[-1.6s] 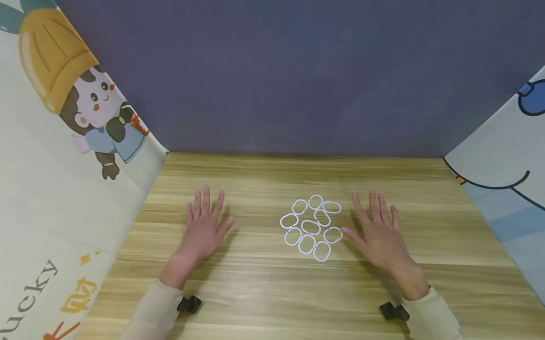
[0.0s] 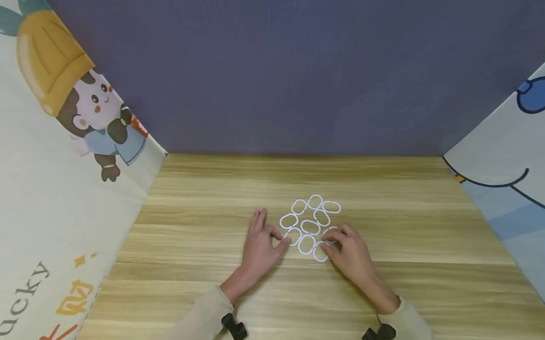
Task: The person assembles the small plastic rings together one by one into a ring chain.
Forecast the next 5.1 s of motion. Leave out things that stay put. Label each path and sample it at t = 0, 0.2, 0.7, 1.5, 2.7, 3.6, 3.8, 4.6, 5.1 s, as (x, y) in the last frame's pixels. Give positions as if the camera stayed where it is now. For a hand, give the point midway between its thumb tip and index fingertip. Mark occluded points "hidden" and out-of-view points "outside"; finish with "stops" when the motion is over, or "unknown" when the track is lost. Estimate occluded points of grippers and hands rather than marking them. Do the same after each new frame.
white plastic ring: (292, 236) (298, 231) (297, 233) (294, 238) (297, 229) (305, 236) (306, 238) (308, 231) (309, 232)
white plastic ring: (321, 251) (327, 246) (327, 248) (329, 249) (322, 235) (315, 238) (316, 238) (322, 226) (321, 224)
left hand: (287, 244) (292, 239) (290, 235) (285, 235) (292, 223) (301, 233) (302, 233) (301, 232) (303, 236)
right hand: (325, 245) (331, 241) (333, 241) (334, 242) (329, 229) (322, 230) (322, 230) (333, 224) (335, 224)

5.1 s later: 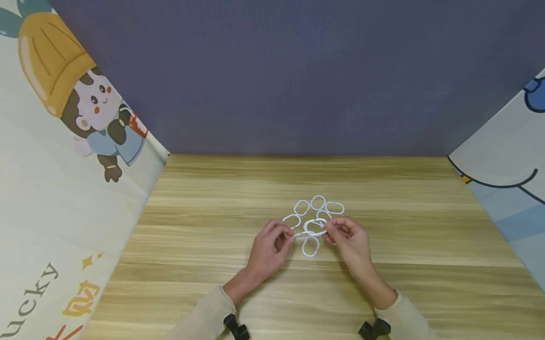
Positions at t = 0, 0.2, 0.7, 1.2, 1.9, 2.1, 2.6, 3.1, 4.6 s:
white plastic ring: (315, 228) (316, 224) (313, 227) (311, 227) (304, 234) (304, 235) (293, 226) stops
left hand: (296, 239) (296, 240) (295, 238) (292, 231) (298, 235) (297, 235) (287, 227) stops
right hand: (330, 228) (330, 228) (327, 230) (323, 233) (319, 239) (319, 239) (320, 237) (315, 239) (319, 238)

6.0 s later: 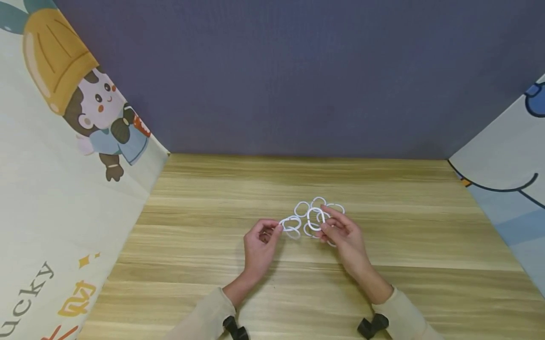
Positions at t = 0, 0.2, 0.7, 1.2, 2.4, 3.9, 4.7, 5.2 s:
white plastic ring: (290, 225) (290, 225) (293, 225) (294, 224) (291, 226) (302, 228) (296, 235) (294, 236)
white plastic ring: (316, 219) (313, 219) (306, 218) (303, 220) (308, 228) (306, 229) (301, 234) (298, 233)
left hand: (283, 228) (283, 228) (284, 228) (288, 228) (284, 224) (288, 229) (293, 234) (291, 234)
right hand: (324, 219) (321, 219) (314, 220) (310, 221) (315, 225) (315, 222) (310, 228) (313, 228)

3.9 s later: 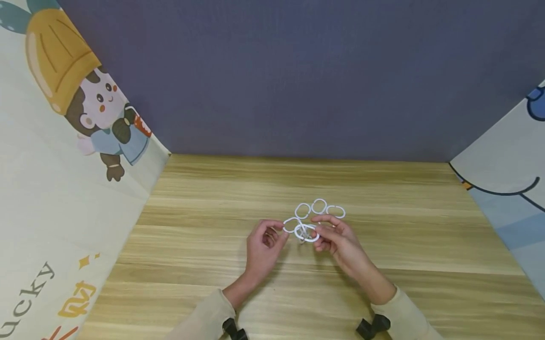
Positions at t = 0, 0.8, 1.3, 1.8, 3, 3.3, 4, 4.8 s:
white plastic ring: (303, 235) (297, 243) (293, 245) (284, 243) (271, 242) stops
white plastic ring: (302, 232) (296, 239) (294, 240) (285, 235) (271, 236) stops
white plastic ring: (307, 233) (301, 238) (299, 237) (283, 232) (269, 228) stops
left hand: (288, 232) (293, 238) (291, 237) (276, 233) (261, 229) stops
right hand: (316, 227) (310, 232) (314, 232) (316, 230) (292, 219) (289, 220) (293, 223) (298, 214)

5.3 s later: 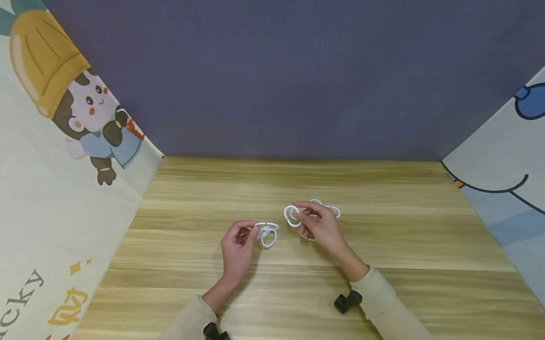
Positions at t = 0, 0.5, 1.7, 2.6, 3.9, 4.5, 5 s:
white plastic ring: (266, 226) (266, 227) (269, 227) (268, 227) (280, 238) stops
white plastic ring: (293, 216) (290, 217) (277, 222) (283, 231) (283, 239) stops
right hand: (299, 213) (297, 212) (283, 221) (287, 223) (289, 235) (287, 238) (294, 234)

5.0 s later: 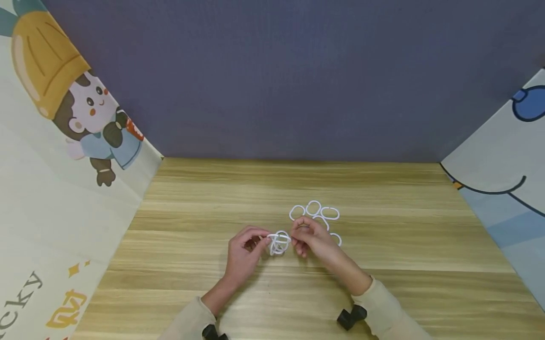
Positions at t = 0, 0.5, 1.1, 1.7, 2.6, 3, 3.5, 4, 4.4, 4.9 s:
right hand: (294, 235) (305, 232) (330, 231) (338, 234) (342, 237) (342, 240) (342, 239) (339, 235) (336, 233) (330, 231)

